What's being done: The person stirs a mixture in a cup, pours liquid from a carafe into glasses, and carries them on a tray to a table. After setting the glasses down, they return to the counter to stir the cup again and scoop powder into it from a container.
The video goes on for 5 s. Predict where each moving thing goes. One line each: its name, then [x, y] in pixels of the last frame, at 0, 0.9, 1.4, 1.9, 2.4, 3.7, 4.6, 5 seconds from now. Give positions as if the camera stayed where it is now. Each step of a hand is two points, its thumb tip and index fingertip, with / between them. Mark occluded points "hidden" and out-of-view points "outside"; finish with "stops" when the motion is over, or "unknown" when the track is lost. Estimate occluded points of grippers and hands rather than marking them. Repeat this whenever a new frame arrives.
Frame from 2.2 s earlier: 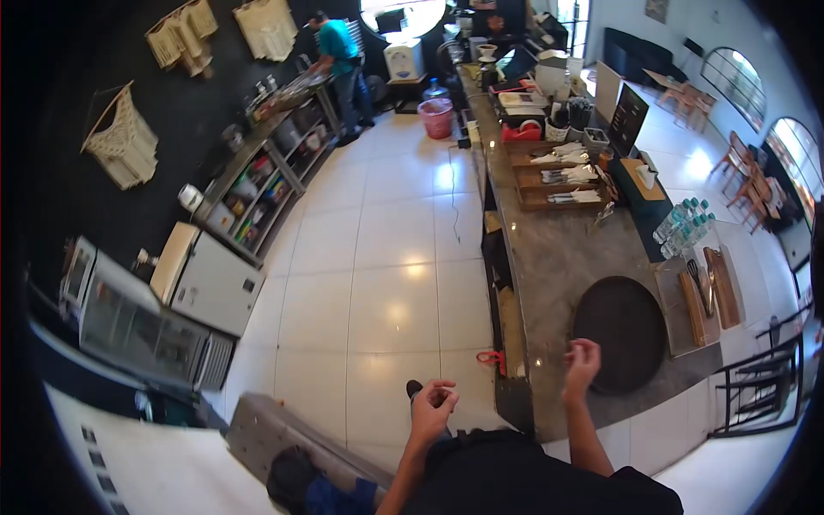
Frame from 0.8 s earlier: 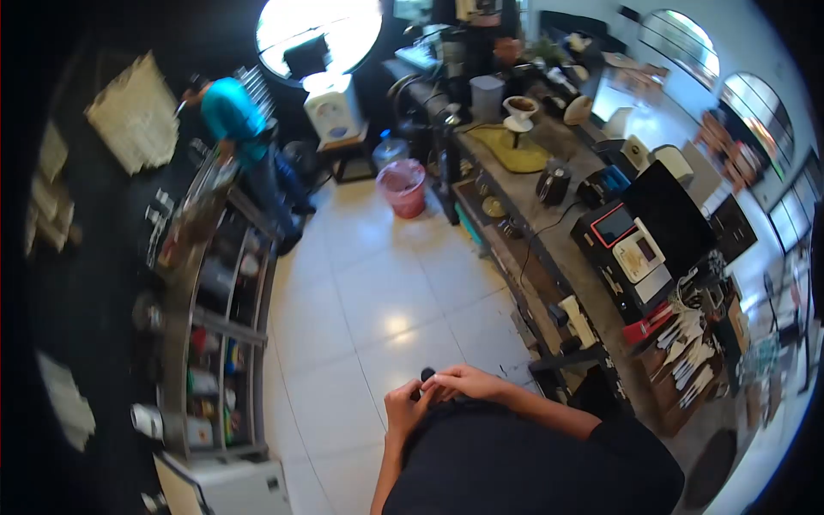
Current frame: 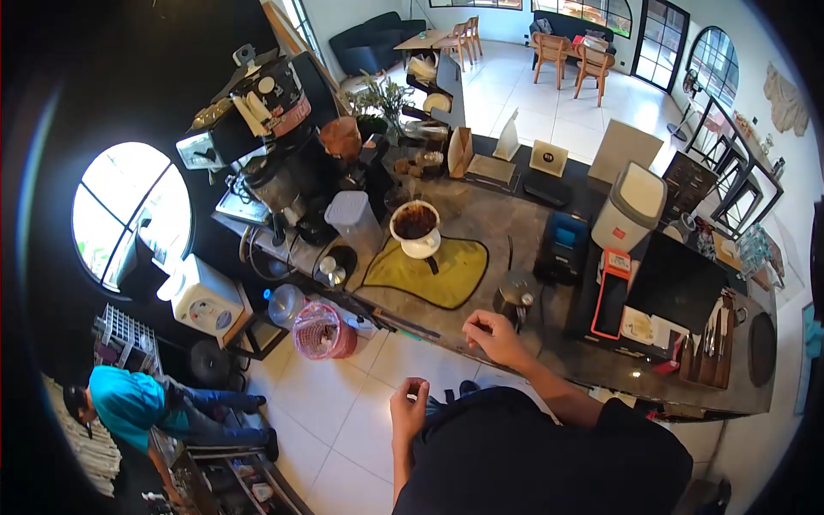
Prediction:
metal spoon: hidden [430, 229] [421, 220] [417, 228] [427, 233] [424, 241] [433, 230] [416, 186]
left hand: [427, 383]/[424, 383] [415, 260]/[403, 228] [424, 262]/[420, 239] [425, 264]/[417, 240] [425, 264]/[418, 240] [425, 262]/[418, 240] [396, 255]/[398, 240] [390, 252]/[394, 244]
right hand: [465, 327]/[466, 333] [435, 234]/[440, 230] [428, 228]/[429, 224] [425, 233]/[427, 232] [433, 234]/[437, 237] [435, 244]/[437, 251] [455, 224]/[450, 233] [436, 173]/[434, 184]

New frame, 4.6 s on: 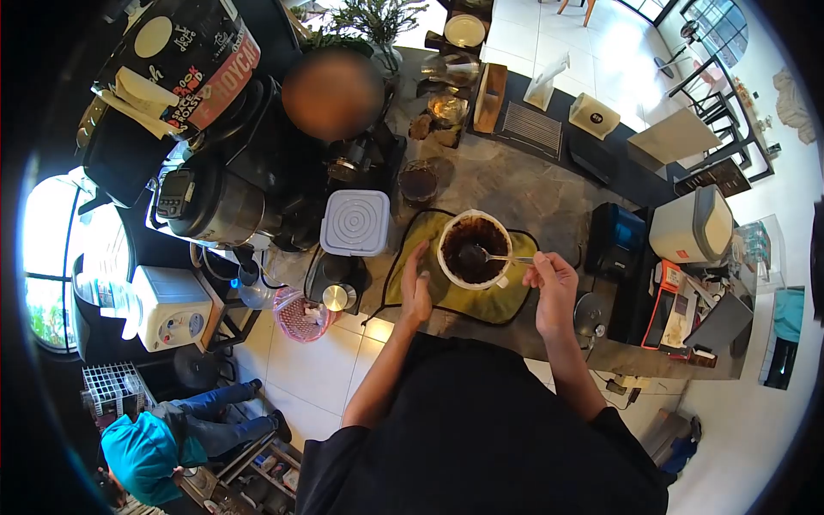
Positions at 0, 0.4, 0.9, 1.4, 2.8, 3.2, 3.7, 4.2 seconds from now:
metal spoon: [505, 259] [476, 188] [438, 169] [433, 171] [499, 239] [489, 258] [485, 260] [486, 266]
left hand: [432, 271]/[425, 242] [421, 266]/[421, 248] [428, 268]/[424, 251] [433, 271]/[426, 251] [453, 270]/[447, 241] [466, 278]/[456, 246] stops
right hand: [538, 255]/[531, 268] [515, 175]/[508, 190] [446, 161]/[450, 167] [441, 174]/[440, 169] [522, 233]/[525, 234] [501, 267]/[504, 266] [496, 267]/[500, 269] [499, 274]/[503, 278]

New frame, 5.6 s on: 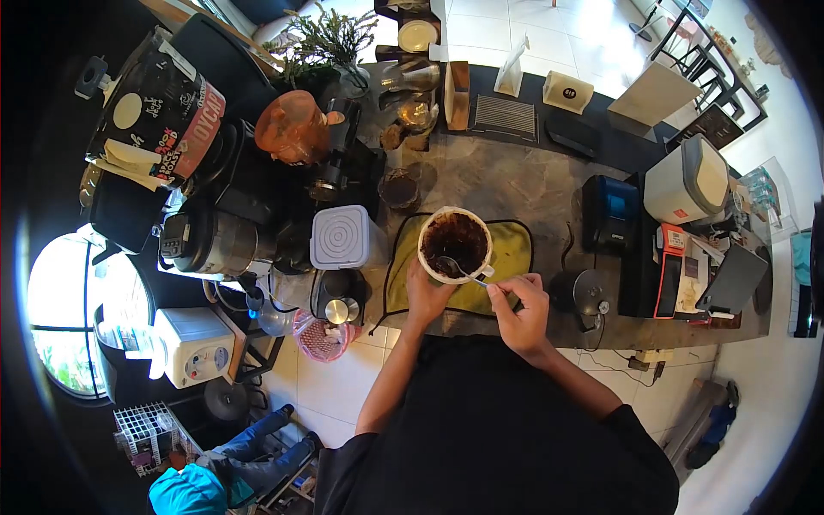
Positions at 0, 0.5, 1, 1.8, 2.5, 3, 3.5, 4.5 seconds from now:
metal spoon: [470, 277] [474, 266] [475, 267] [438, 176] [413, 178] [422, 168] [447, 181] [474, 257]
left hand: [461, 275]/[443, 250] [460, 274]/[442, 249] [461, 273]/[442, 248] [462, 283]/[431, 246] [457, 280]/[432, 246] [457, 280]/[433, 246] [459, 283]/[430, 247] [449, 260]/[453, 237]
right hand: [489, 290]/[491, 293] [502, 264]/[500, 279] [504, 262]/[500, 277] [466, 163]/[464, 178] [423, 178]/[427, 175] [431, 164]/[435, 172] [481, 168]/[478, 181] [492, 289]/[497, 282]

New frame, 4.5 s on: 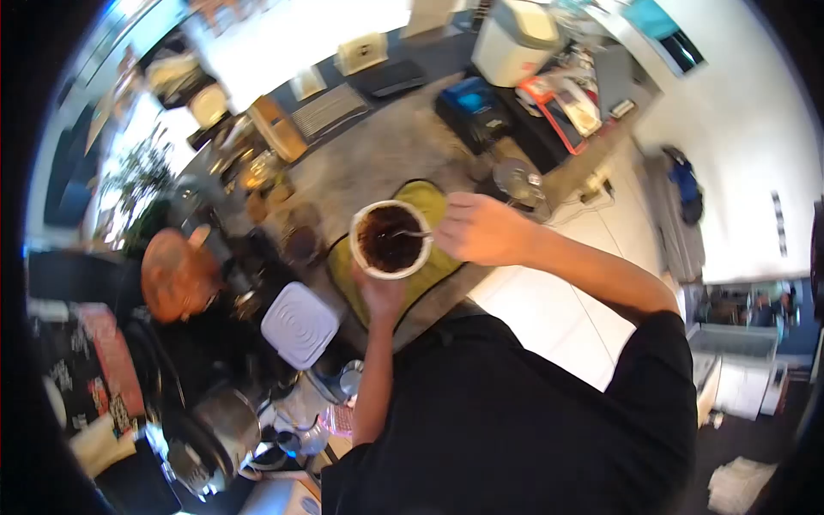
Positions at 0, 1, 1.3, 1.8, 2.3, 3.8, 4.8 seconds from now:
metal spoon: [413, 234] [415, 244] [411, 250] [406, 263] [412, 261] [425, 219] [403, 210]
left hand: [391, 258]/[374, 238] [406, 260]/[379, 239] [405, 257]/[378, 238] [409, 265]/[379, 240] stops
right hand: [450, 244]/[449, 235] [437, 261]/[440, 257] [430, 266]/[433, 265] [431, 282]/[430, 280] [436, 266]/[432, 261] [457, 226]/[451, 223] [437, 195]/[419, 191]

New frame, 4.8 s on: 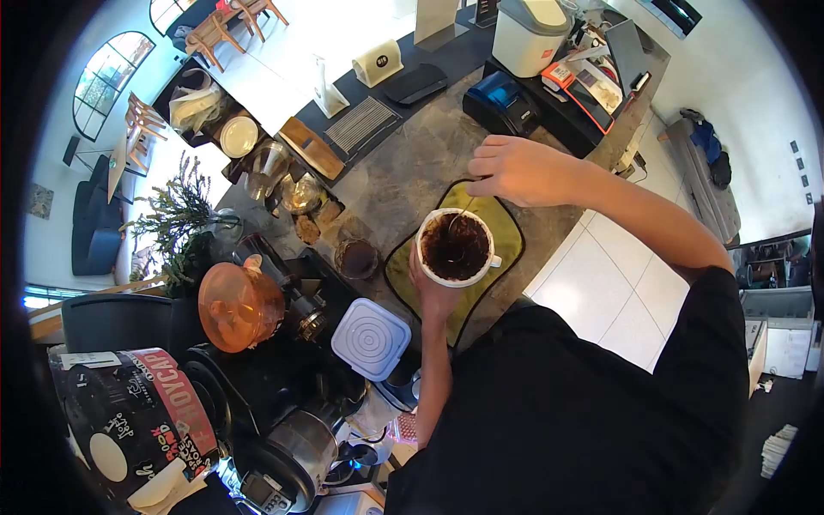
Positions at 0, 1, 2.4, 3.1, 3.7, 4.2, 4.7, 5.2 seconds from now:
metal spoon: [462, 212] [479, 231] [476, 257] [473, 265] [481, 259] [357, 248] stops
right hand: [493, 194]/[475, 192] [522, 228]/[509, 217] [506, 282]/[514, 275] [501, 282]/[499, 275] [512, 255]/[510, 253] [382, 247]/[381, 242] [378, 237]/[374, 237] [379, 229]/[369, 231]

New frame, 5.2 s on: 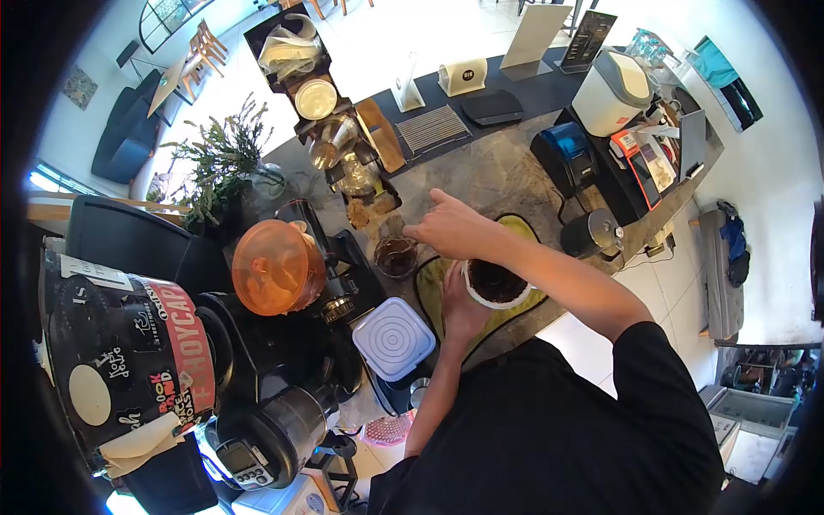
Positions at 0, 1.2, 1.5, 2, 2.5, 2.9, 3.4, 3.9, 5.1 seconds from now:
metal spoon: [404, 245] [404, 243] [404, 240] [430, 233] [517, 266] [504, 271] [505, 277] [514, 278] [518, 298]
right hand: [431, 236]/[421, 236] [429, 232]/[417, 232] [430, 230]/[418, 231] [466, 226]/[467, 225] [537, 273]/[541, 271] [522, 287]/[526, 282] [521, 292]/[524, 288] [528, 285]/[531, 283] [542, 308]/[544, 311]

